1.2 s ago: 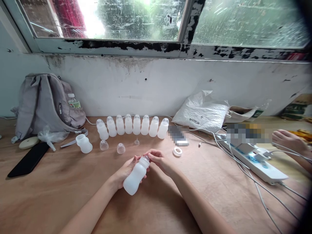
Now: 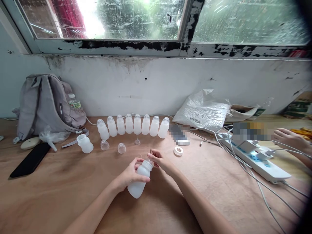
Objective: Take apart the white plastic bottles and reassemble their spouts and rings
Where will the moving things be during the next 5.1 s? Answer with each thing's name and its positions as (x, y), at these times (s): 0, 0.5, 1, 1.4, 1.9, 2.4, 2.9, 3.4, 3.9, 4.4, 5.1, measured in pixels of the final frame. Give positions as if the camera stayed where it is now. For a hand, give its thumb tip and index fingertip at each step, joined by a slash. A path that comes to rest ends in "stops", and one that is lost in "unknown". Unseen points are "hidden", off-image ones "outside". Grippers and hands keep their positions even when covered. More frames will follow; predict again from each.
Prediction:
white plastic bottle: (139, 182) (142, 163) (138, 169) (140, 166) (139, 168) (138, 171) (138, 169) (139, 160) (142, 150) (149, 148) (145, 150)
white ring with fitted spout: (148, 164) (148, 155) (147, 155) (149, 156) (148, 155) (150, 157) (147, 154) (139, 145) (138, 142) (139, 142) (130, 149)
left hand: (149, 179)/(146, 162) (147, 170)/(144, 158) (143, 168)/(145, 167) (144, 171)/(143, 157) (145, 166)/(145, 167) (137, 164)/(149, 169) (141, 163)/(148, 167) (139, 158)/(139, 150) (137, 158)/(139, 148) (125, 150)/(121, 139) (126, 150)/(127, 147)
right hand: (148, 154)/(155, 159) (151, 149)/(153, 151) (152, 159)/(146, 150) (146, 155)/(149, 155) (149, 153)/(144, 148) (153, 158)/(142, 151) (150, 155)/(142, 150) (145, 153)/(144, 144) (142, 160)/(144, 145) (151, 150)/(152, 145) (154, 147)/(153, 145)

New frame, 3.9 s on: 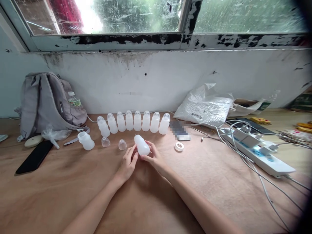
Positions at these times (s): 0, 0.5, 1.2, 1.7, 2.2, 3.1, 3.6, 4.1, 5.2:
white plastic bottle: (142, 146) (149, 144) (145, 146) (147, 145) (148, 145) (154, 151) (146, 145) (95, 125) (94, 133)
white ring with fitted spout: (137, 138) (139, 138) (130, 145) (133, 147) (134, 146) (140, 153) (133, 145) (87, 117) hidden
clear dome cap: (122, 145) (122, 145) (125, 146) (129, 148) (129, 148) (134, 154) (128, 147) (84, 114) (89, 124)
left hand: (137, 153)/(139, 144) (125, 147)/(121, 135) (126, 146)/(127, 143) (131, 147)/(133, 146) (134, 153)/(132, 142) (140, 158)/(138, 150) (128, 144)/(128, 140) (89, 115)/(86, 109) (92, 125)/(90, 120)
right hand: (142, 155)/(144, 141) (151, 145)/(152, 141) (154, 143)/(153, 140) (155, 142)/(153, 140) (156, 141)/(153, 141) (160, 146)/(157, 145) (154, 143)/(152, 138) (154, 144)/(155, 137) (152, 144)/(153, 139)

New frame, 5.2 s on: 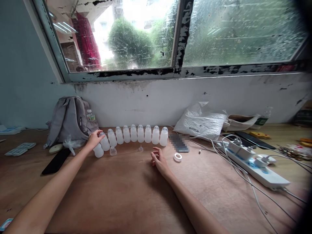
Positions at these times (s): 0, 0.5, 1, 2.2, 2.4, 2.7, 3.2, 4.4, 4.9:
white screw ring: (177, 157) (177, 157) (177, 157) (160, 154) (157, 153) (150, 153) (144, 156) (142, 159) (145, 162)
clear spout: (141, 148) (141, 148) (141, 148) (143, 159) (144, 159) (144, 160) (142, 163) (143, 161) (145, 164)
left hand: (104, 135)/(103, 132) (105, 137)/(104, 131) (131, 150)/(134, 146) (143, 166)/(147, 161) (143, 166)/(147, 161) (144, 167)/(148, 162) (138, 161)/(139, 159) (142, 160)/(143, 156) (144, 162)/(146, 161)
right hand: (152, 153)/(153, 148) (152, 154)/(152, 151) (156, 155)/(155, 156) (161, 155)/(163, 150) (155, 156)/(155, 150) (153, 158)/(153, 149) (147, 160)/(146, 152) (145, 162)/(142, 157) (146, 163)/(147, 162)

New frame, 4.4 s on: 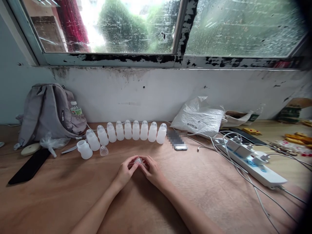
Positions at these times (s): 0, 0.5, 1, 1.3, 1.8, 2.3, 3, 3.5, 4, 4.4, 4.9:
white plastic bottle: (84, 150) (84, 150) (84, 150) (84, 150) (84, 150) (84, 150) (84, 150) (84, 149) (102, 149) (128, 158) (128, 158)
white screw ring: (138, 161) (141, 165) (141, 164) (140, 165) (142, 166) (134, 161) (131, 163) (136, 161) stops
left hand: (138, 163)/(139, 157) (140, 165)/(143, 162) (141, 167)/(142, 162) (140, 168)/(142, 163) (140, 170)/(143, 164) (134, 161)/(135, 160) (136, 162)/(135, 164) (91, 148)/(79, 147) (101, 150)/(93, 143) (124, 159)/(127, 152) (123, 159)/(127, 152)
right hand: (141, 164)/(138, 159) (142, 165)/(143, 164) (143, 164)/(144, 166) (142, 166)/(146, 167) (144, 167)/(145, 167) (141, 162)/(138, 161) (138, 165)/(140, 169) (143, 161)/(142, 163) stops

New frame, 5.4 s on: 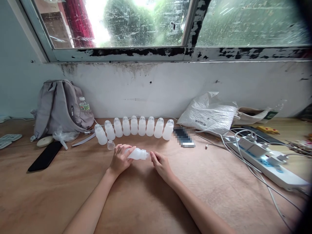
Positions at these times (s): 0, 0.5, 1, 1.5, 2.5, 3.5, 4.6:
white plastic bottle: (136, 154) (137, 155) (137, 156) (139, 158) (146, 163) (146, 156) (154, 156)
white screw ring: (145, 155) (146, 156) (147, 154) (149, 156) (152, 151) (151, 147) (142, 150)
clear spout: (148, 155) (149, 156) (151, 153) (153, 155) (156, 146) (153, 142) (138, 148)
clear dome cap: (111, 146) (111, 146) (111, 146) (111, 146) (111, 146) (111, 146) (130, 147)
left hand: (131, 154)/(136, 148) (135, 158)/(137, 148) (139, 163)/(137, 152) (140, 165)/(139, 153) (146, 157)/(152, 162) (150, 162)/(146, 151) (129, 147)/(127, 142)
right hand: (151, 153)/(154, 162) (152, 152)/(154, 158) (154, 151)/(155, 154) (154, 150)/(159, 159) (155, 150)/(150, 146) (151, 154)/(148, 148) (154, 150)/(152, 152)

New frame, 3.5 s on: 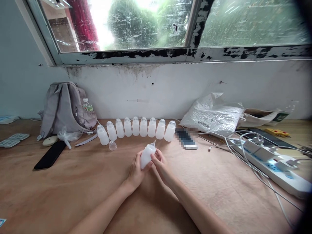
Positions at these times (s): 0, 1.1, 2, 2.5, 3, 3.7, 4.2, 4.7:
white plastic bottle: (147, 157) (154, 158) (149, 165) (146, 166) (145, 170) (132, 147) (94, 141) (92, 140)
white screw ring: (151, 148) (143, 151) (138, 163) (136, 165) (135, 168) (124, 142) hidden hidden
clear spout: (154, 144) (139, 149) hidden hidden hidden hidden hidden hidden
clear dome cap: (113, 146) (131, 148) (134, 162) (132, 164) (131, 166) (123, 140) (90, 132) (89, 133)
left hand: (150, 164)/(146, 152) (129, 148)/(128, 143) (133, 154)/(135, 161) (129, 157)/(132, 164) (126, 159)/(130, 166) (134, 153)/(130, 145) (99, 145)/(91, 140) (101, 145)/(90, 140)
right hand: (151, 155)/(149, 149) (155, 152)/(152, 153) (152, 156)/(147, 160) (151, 163)/(145, 163) (151, 168)/(145, 167) (153, 154)/(149, 153) (155, 154)/(153, 153) (155, 155)/(153, 154)

